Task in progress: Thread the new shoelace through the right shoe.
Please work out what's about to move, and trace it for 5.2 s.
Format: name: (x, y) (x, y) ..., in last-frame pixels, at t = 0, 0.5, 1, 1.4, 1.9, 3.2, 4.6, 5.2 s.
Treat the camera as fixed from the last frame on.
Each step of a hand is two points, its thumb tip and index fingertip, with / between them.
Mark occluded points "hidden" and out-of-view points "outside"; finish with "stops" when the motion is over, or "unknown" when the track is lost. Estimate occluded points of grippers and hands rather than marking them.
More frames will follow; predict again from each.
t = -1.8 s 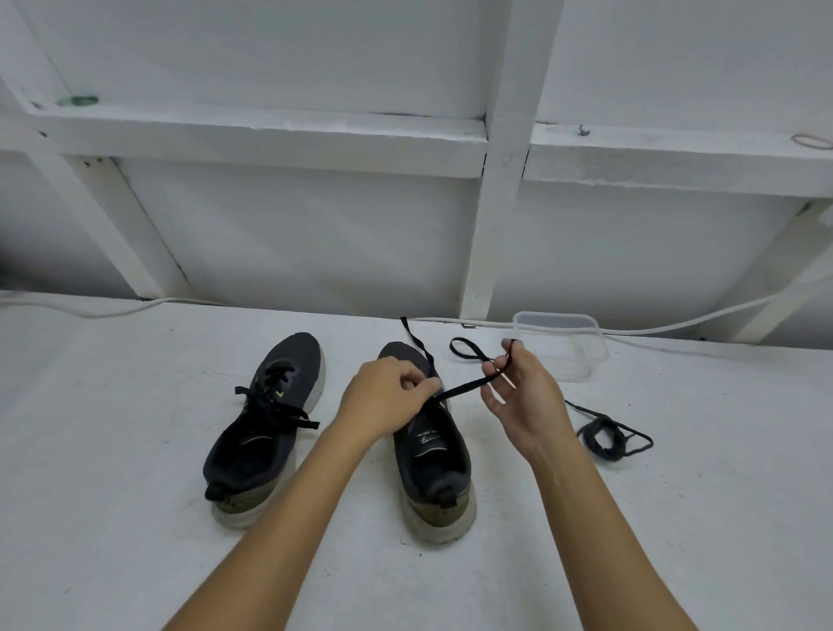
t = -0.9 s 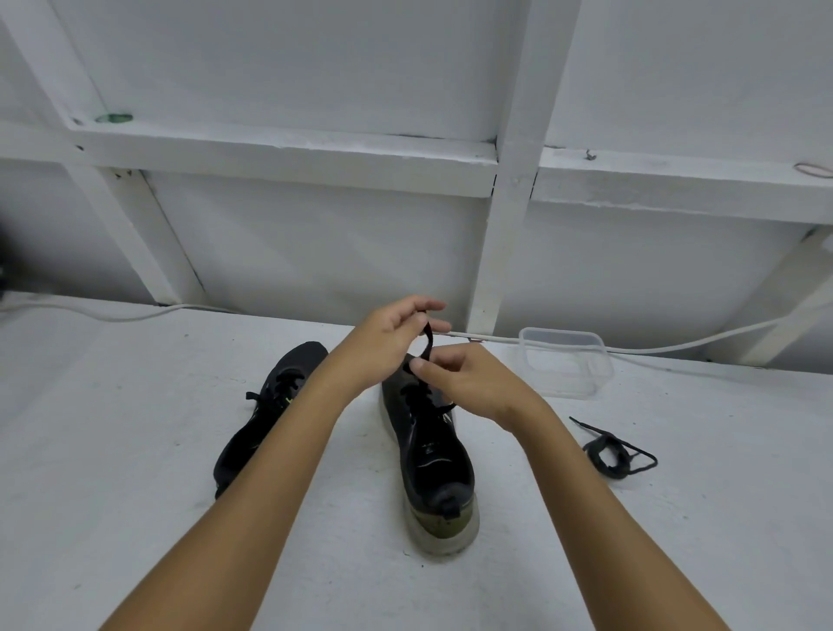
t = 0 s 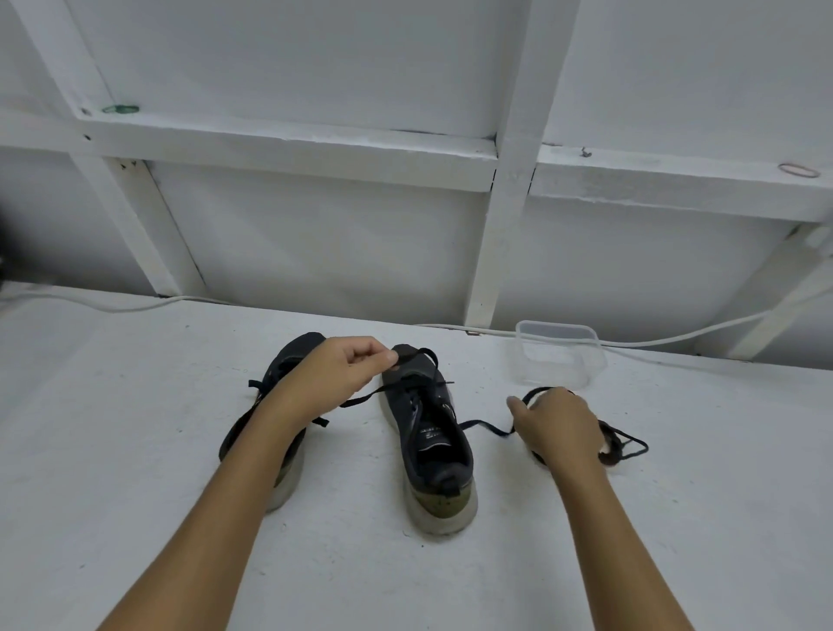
black sneaker with grey sole: (429, 440) (429, 440) (429, 440) (429, 440) (427, 442) (426, 443) (413, 430) (415, 424)
left hand: (392, 353)/(392, 370) (395, 356)/(396, 377) (397, 368)/(403, 384) (384, 397)/(383, 415) (399, 410)/(401, 399) (406, 413)/(409, 408) (394, 409)/(404, 392) (450, 427)/(419, 416)
right hand: (517, 399)/(539, 428) (486, 335)/(474, 339) (448, 348)/(437, 352) (450, 369)/(465, 343) (423, 419)/(421, 408) (421, 412)/(414, 423) (417, 408)/(414, 409) (426, 385)/(422, 394)

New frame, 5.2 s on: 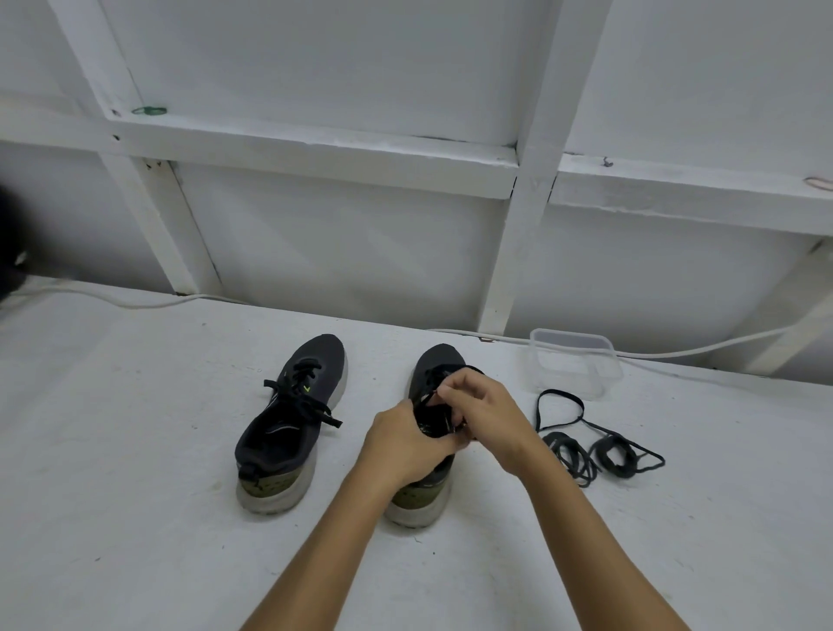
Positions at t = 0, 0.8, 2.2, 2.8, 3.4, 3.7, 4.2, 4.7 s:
flat black shoelace: (439, 384) (449, 383) (435, 364) (434, 393) (452, 369) (453, 383) (447, 368) (451, 366)
left hand: (465, 433)/(433, 421) (445, 429)/(428, 436) (425, 366)/(423, 372) (362, 430)/(370, 430) (425, 359)/(432, 363) (437, 386)/(452, 344) (403, 346)/(407, 352) (428, 350)/(428, 354)
right hand: (442, 391)/(438, 399) (461, 362)/(462, 377) (464, 330)/(458, 327) (458, 415)/(458, 419) (486, 372)/(481, 373) (493, 385)/(495, 402) (487, 381)/(486, 399) (488, 376)/(486, 395)

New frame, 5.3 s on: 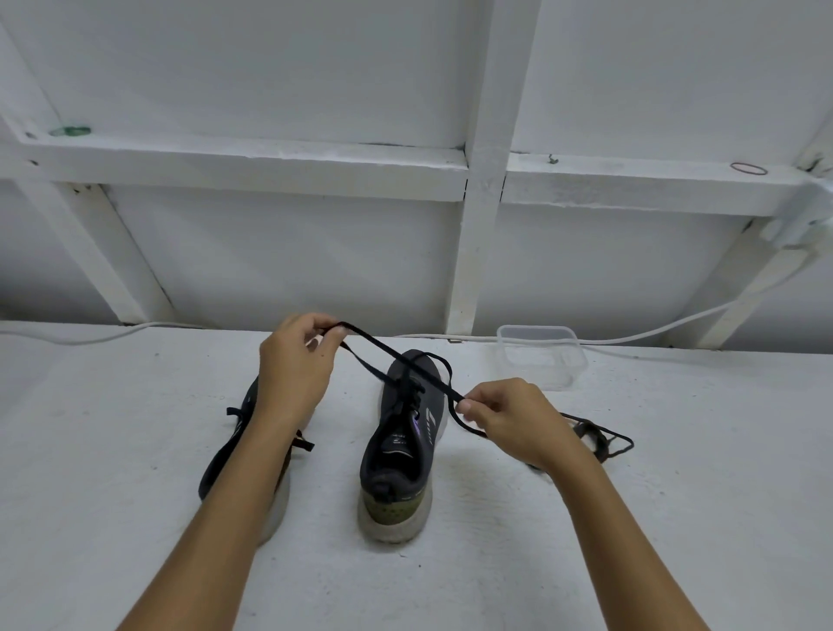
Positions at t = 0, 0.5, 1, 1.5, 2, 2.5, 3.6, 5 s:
flat black shoelace: (414, 373) (418, 384) (417, 386) (417, 387) (413, 385) (409, 389) (408, 399) (408, 401)
left hand: (340, 328)/(343, 325) (414, 412)/(409, 421) (414, 418)/(425, 422) (410, 423)/(427, 425) (417, 429)/(419, 430) (412, 424)/(413, 433) (403, 416)/(392, 423) (403, 396)/(389, 407)
right hand: (461, 402)/(460, 418) (439, 427)/(433, 424) (427, 423)/(423, 416) (425, 424)/(415, 419) (428, 443)/(412, 424) (435, 448)/(409, 421) (386, 447)/(402, 447) (387, 445)/(405, 448)

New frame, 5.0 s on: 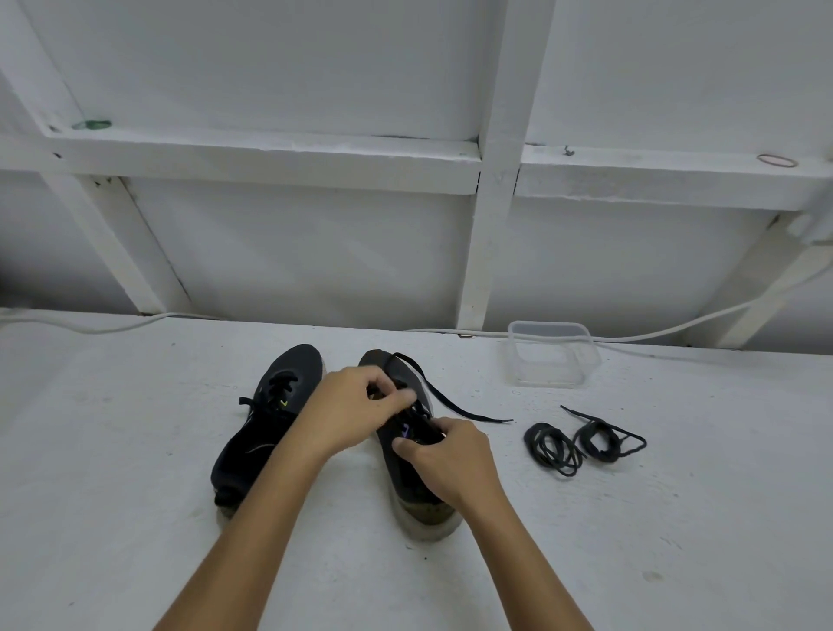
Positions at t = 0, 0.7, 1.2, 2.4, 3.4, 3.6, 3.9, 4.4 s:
left hand: (411, 389)/(398, 400) (408, 364)/(395, 387) (383, 339)/(383, 353) (345, 395)/(362, 382) (375, 397)/(389, 395) (384, 381)/(392, 385) (397, 383)/(396, 377) (389, 386)/(392, 391)
right hand: (395, 438)/(413, 441) (395, 435)/(412, 437) (463, 382)/(445, 389) (449, 400)/(438, 395) (447, 410)/(446, 421) (424, 384)/(420, 389) (413, 388)/(407, 389) (415, 382)/(413, 387)

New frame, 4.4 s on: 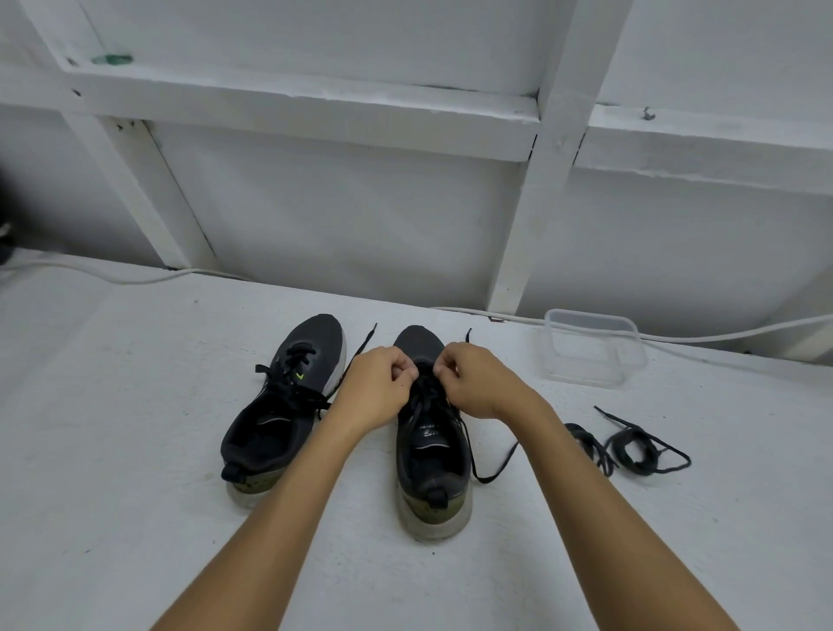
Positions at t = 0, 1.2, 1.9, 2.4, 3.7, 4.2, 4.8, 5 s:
left hand: (410, 369)/(413, 374) (412, 382)/(415, 374) (410, 376)/(411, 379) (422, 375)/(422, 378) (406, 381)/(424, 381) (403, 382)/(405, 391) (407, 383)/(404, 385) (426, 387)/(424, 387)
right hand: (438, 367)/(436, 373) (434, 378)/(428, 379) (436, 377)/(432, 379) (433, 380)/(430, 383) (436, 386)/(429, 394) (454, 382)/(452, 390) (443, 379)/(442, 387) (435, 391)/(436, 393)

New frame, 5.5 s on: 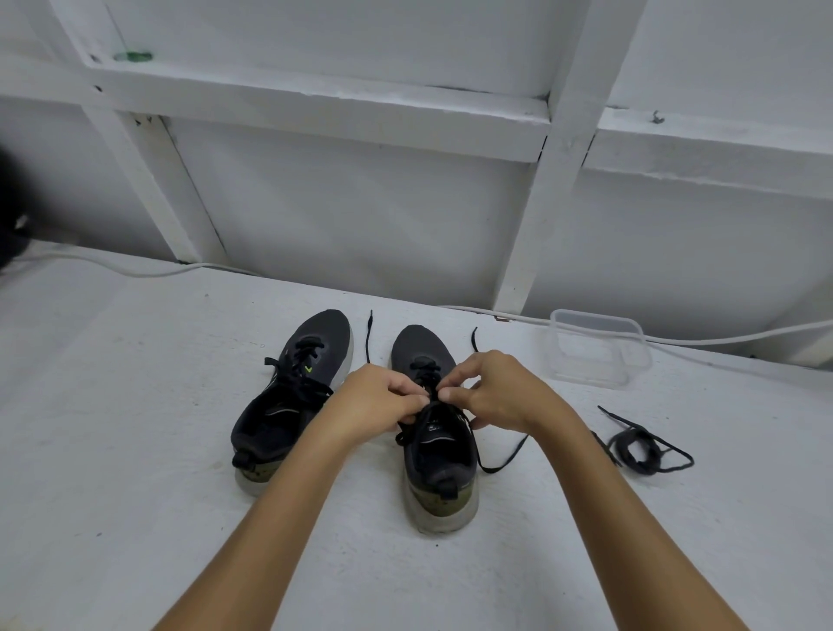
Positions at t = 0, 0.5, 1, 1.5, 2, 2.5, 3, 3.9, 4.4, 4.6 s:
flat black shoelace: (433, 393) (433, 390) (431, 390) (430, 390) (431, 395) (431, 395) (434, 395) (453, 401) (448, 382) (448, 363)
left hand: (425, 398)/(432, 398) (409, 380)/(415, 391) (404, 392)/(413, 400) (399, 389)/(407, 397) (413, 408)/(419, 416) (424, 410)/(414, 427) (432, 419)/(427, 435) (409, 392)/(405, 408) (427, 343)/(444, 335) (438, 327)/(466, 319)
right hand: (435, 389)/(435, 396) (456, 383)/(455, 394) (459, 380)/(456, 394) (459, 380)/(456, 392) (450, 417)/(451, 420) (449, 430)/(457, 430) (458, 416)/(458, 427) (500, 405)/(501, 417) (460, 363)/(455, 364) (434, 370)/(435, 381)

